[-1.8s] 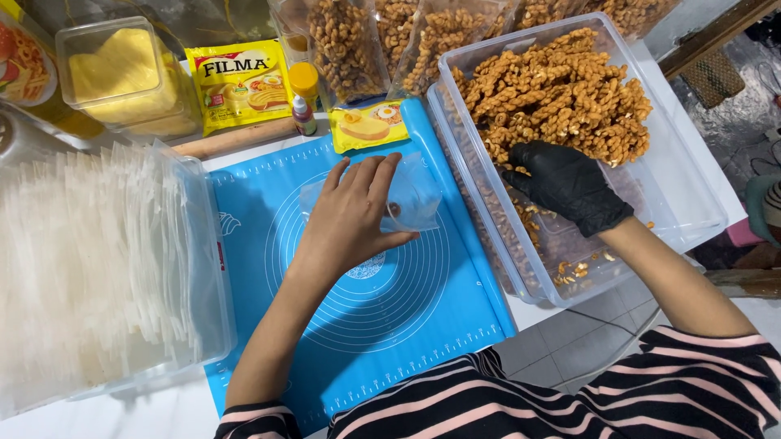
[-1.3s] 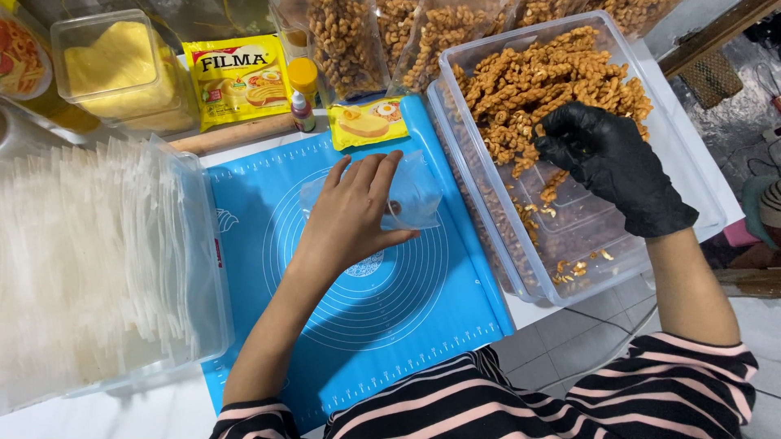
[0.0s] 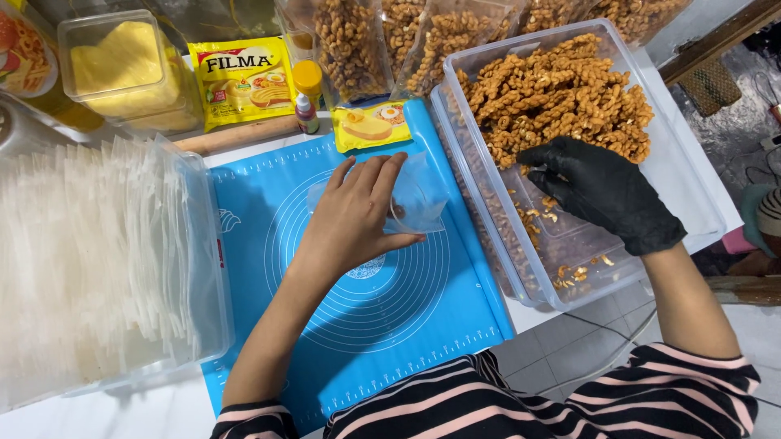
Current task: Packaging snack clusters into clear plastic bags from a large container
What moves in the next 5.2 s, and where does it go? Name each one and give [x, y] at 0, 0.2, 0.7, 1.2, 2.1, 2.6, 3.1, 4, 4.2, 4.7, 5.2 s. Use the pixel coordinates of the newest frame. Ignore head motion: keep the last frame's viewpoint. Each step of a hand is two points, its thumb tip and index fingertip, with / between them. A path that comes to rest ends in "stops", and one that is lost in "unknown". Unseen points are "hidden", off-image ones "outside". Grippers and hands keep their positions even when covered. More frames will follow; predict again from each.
small golden snack fragment: [526, 169] [471, 194] hidden hidden hidden hidden hidden hidden hidden hidden hidden
golden twisted snack bits: hidden hidden hidden hidden hidden [547, 170] [425, 202] [399, 208] [401, 208] hidden hidden
golden twisted snack piece: hidden hidden hidden hidden hidden hidden hidden hidden [490, 159] [420, 201] [422, 200]
right hand: [537, 179]/[518, 160] [482, 210]/[460, 183] [556, 145]/[544, 132] [512, 170]/[512, 149] [500, 183]/[496, 164] [532, 178]/[535, 162] [442, 220]/[415, 191] [517, 175]/[529, 162] [491, 174]/[502, 163] [504, 161]/[498, 147] [500, 184]/[491, 169]

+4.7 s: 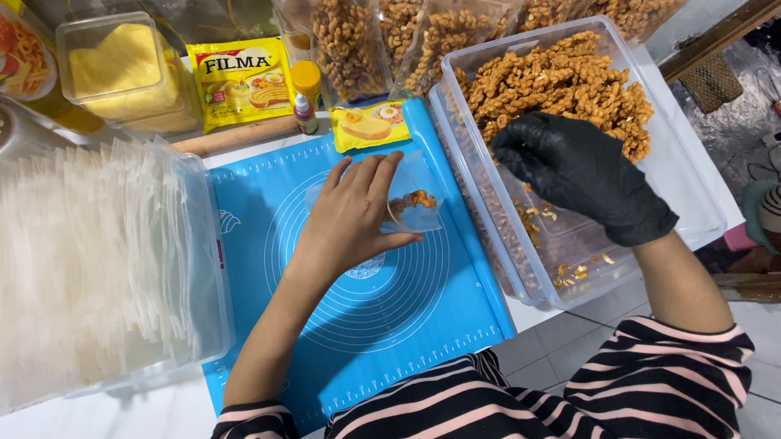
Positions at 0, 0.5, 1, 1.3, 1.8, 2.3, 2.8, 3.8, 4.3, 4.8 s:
golden twisted snack piece: hidden hidden [507, 170] [519, 146] [401, 211] hidden hidden hidden hidden hidden
golden twisted snack piece: hidden hidden hidden hidden hidden hidden hidden [535, 151] [416, 194] [407, 193]
right hand: [503, 158]/[497, 144] [500, 182]/[491, 167] [511, 180]/[497, 160] [532, 159]/[510, 132] [456, 198]/[434, 175] [504, 191]/[500, 174] [521, 175]/[500, 157] [527, 162]/[518, 152] [456, 208]/[419, 196] [534, 165]/[509, 157]

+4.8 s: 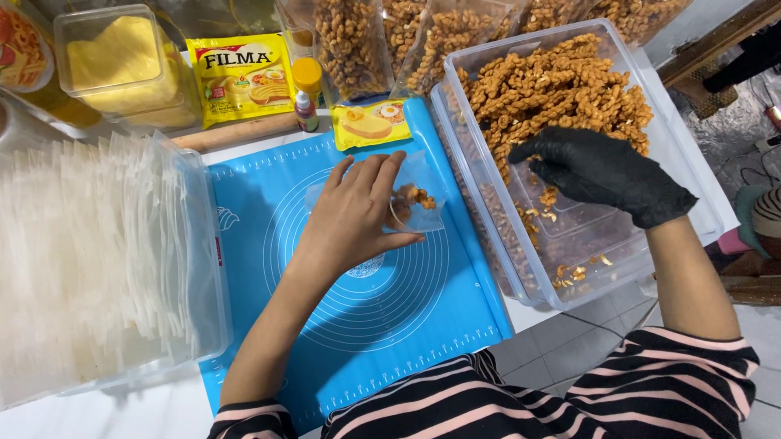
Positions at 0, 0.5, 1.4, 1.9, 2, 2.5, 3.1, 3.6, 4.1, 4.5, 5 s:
golden twisted snack piece: hidden hidden hidden hidden hidden hidden hidden hidden hidden [507, 125] [458, 160]
right hand: [534, 166]/[509, 158] [527, 184]/[503, 171] [484, 152]/[468, 130] [494, 152]/[486, 134] [497, 149]/[492, 132] [476, 155]/[473, 127] [480, 152]/[474, 139] [482, 153]/[479, 130] [481, 157]/[478, 127] [493, 139]/[500, 114] [461, 173]/[453, 146]

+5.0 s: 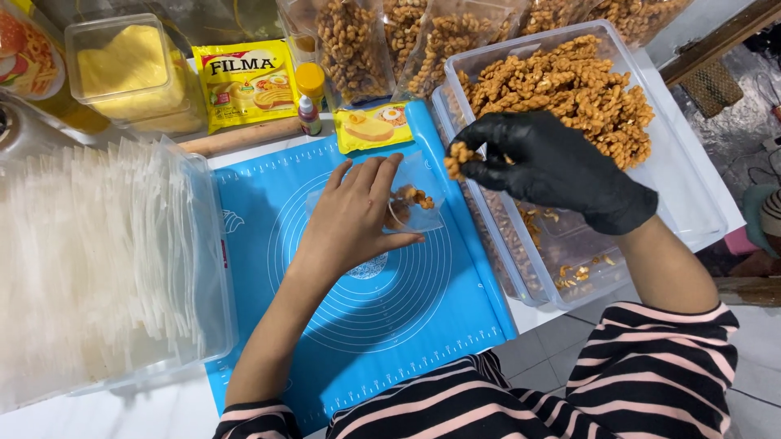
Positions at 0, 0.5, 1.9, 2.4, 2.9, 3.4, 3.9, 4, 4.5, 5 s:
golden twisted snack piece: [459, 160] [446, 174] hidden hidden hidden hidden hidden hidden hidden hidden
right hand: [461, 172]/[454, 146] [440, 186]/[434, 169] [485, 162]/[482, 146] [459, 186]/[446, 185] [437, 229]/[424, 210] [541, 167]/[484, 143] [544, 165]/[533, 150] [548, 168]/[523, 152] [528, 179]/[525, 158] [530, 163]/[527, 149]

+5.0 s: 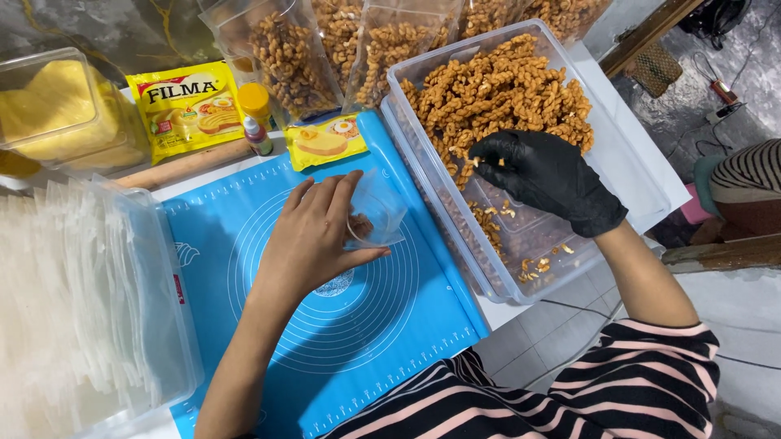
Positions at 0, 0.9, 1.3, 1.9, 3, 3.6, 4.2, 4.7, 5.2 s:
clear plastic zip bag: [355, 213] [359, 214] [359, 213] [358, 214] [360, 218] [342, 197] [337, 214] [335, 223] [332, 222]
small golden snack fragment: [477, 161] [373, 219] [374, 218] [373, 218] hidden hidden hidden hidden hidden
left hand: [390, 256]/[361, 173] [395, 256]/[366, 172] [395, 256]/[365, 173] [393, 257]/[364, 173] [394, 260]/[369, 176] [386, 228]/[330, 141] [367, 234]/[349, 184] [365, 226]/[350, 179] [363, 223]/[349, 174]
right hand: [480, 165]/[476, 152] [473, 157]/[465, 137] [457, 156]/[459, 146] [463, 160]/[478, 157] [380, 220]/[375, 205] [380, 226]/[368, 207] [388, 211]/[368, 179] [391, 202]/[371, 184] [371, 208]/[368, 178]

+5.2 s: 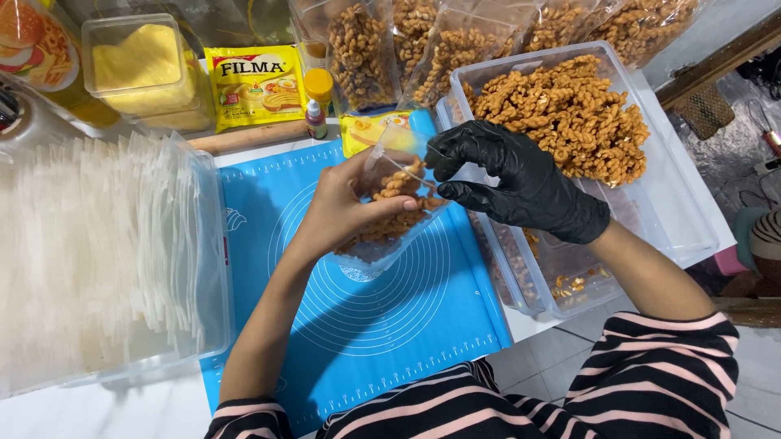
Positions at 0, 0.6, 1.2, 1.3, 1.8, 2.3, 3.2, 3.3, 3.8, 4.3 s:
clear plastic zip bag: [389, 202] [390, 204] [405, 162] [402, 153] [390, 157] [392, 156] [404, 166] [406, 167] [412, 177] [394, 165]
golden twisted snack piece: hidden hidden hidden hidden hidden hidden [458, 150] [439, 145] hidden hidden
left hand: [417, 209]/[411, 159] [418, 195]/[407, 166] [426, 194]/[392, 109] [450, 225]/[411, 125] [387, 184]/[407, 121] [391, 190]/[403, 118] [402, 202]/[418, 131] [413, 205]/[419, 133] [412, 212]/[428, 136] [401, 203]/[408, 126]
right hand: [430, 193]/[433, 164] [429, 184]/[423, 164] [472, 167]/[460, 122] [470, 161]/[465, 113] [530, 123]/[519, 126] [510, 171]/[506, 164] [477, 161]/[469, 133] [461, 153]/[467, 141] [468, 188]/[453, 170] [542, 152]/[526, 144]

